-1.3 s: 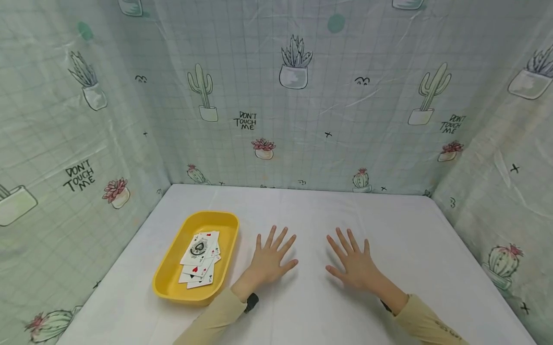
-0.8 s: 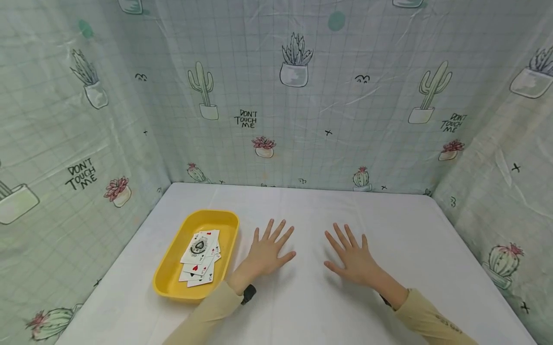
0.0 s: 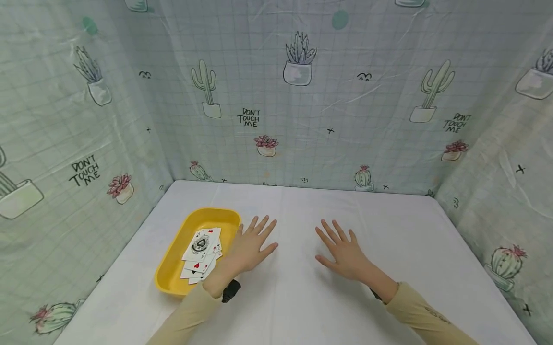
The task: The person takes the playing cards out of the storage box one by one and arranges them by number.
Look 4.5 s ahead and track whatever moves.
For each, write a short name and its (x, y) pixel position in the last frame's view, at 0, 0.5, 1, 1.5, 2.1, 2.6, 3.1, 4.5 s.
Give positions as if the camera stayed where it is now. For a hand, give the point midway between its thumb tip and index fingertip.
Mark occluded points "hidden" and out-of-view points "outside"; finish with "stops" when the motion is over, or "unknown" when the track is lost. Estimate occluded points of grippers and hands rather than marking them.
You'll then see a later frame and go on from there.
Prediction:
left hand: (275, 233) (241, 234) (187, 240) (174, 251) (177, 252) stops
right hand: (314, 243) (300, 240) (279, 243) (260, 244) (237, 243) (215, 249) (204, 253) (192, 255)

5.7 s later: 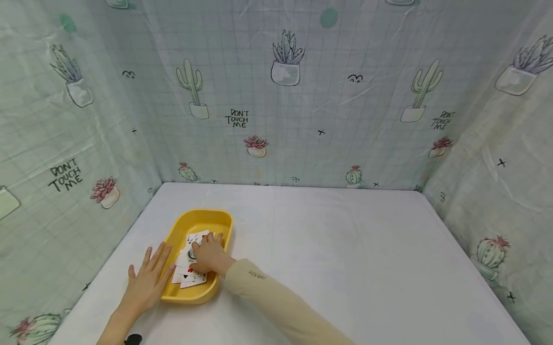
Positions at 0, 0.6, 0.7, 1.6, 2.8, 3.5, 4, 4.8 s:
ace of spades playing card: (192, 254) (191, 255) (191, 255) (192, 254) (227, 231) (266, 225) (275, 227) (277, 229)
right hand: (189, 258) (188, 260) (187, 259) (187, 258) (222, 233) (261, 226) (271, 228) (274, 231)

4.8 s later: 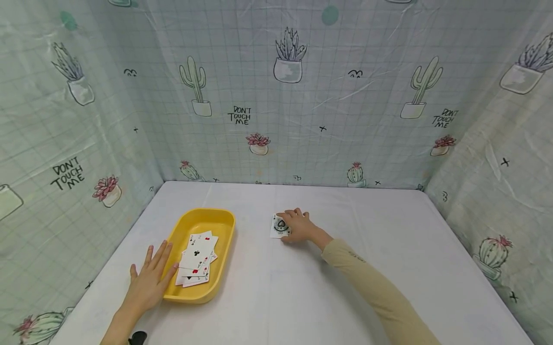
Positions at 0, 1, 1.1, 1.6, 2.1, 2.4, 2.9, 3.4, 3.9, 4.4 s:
right hand: (277, 227) (273, 223) (270, 222) (246, 224) (223, 233) (211, 242) (195, 258) stops

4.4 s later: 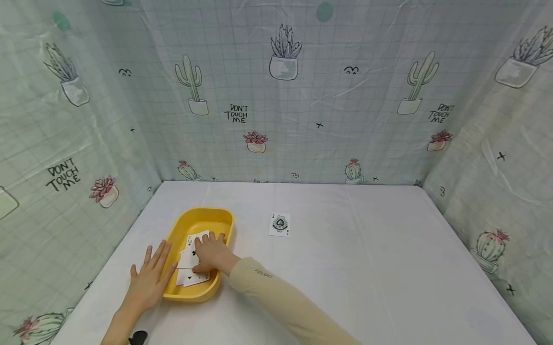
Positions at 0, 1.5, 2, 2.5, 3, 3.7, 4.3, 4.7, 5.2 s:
ace of clubs playing card: (194, 253) (201, 241) (210, 237) (227, 236) (252, 230) (280, 225) (295, 223) (300, 223) (303, 224)
right hand: (191, 257) (194, 244) (207, 239) (225, 237) (251, 231) (278, 227) (294, 225) (298, 224) (302, 225)

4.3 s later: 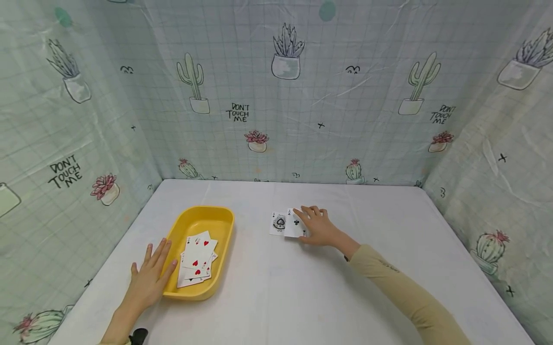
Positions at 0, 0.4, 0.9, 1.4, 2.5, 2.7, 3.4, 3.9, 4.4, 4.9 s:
right hand: (294, 225) (298, 224) (302, 225) (302, 225) (290, 225) (282, 224) (254, 230) (231, 241) (209, 250) (193, 258)

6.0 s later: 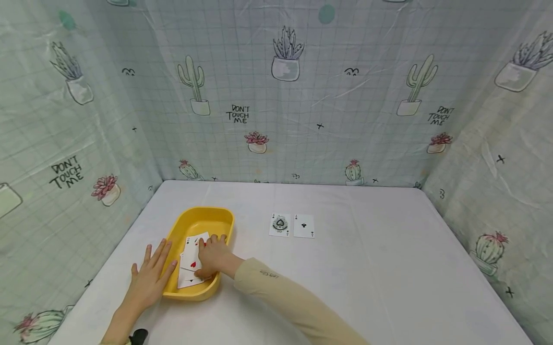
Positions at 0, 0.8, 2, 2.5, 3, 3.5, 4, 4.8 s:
two of hearts playing card: (197, 254) (195, 254) (197, 248) (202, 249) (211, 250) (235, 250) (258, 249) (273, 257)
right hand: (194, 259) (191, 256) (192, 248) (199, 248) (211, 248) (234, 249) (258, 250) (271, 257)

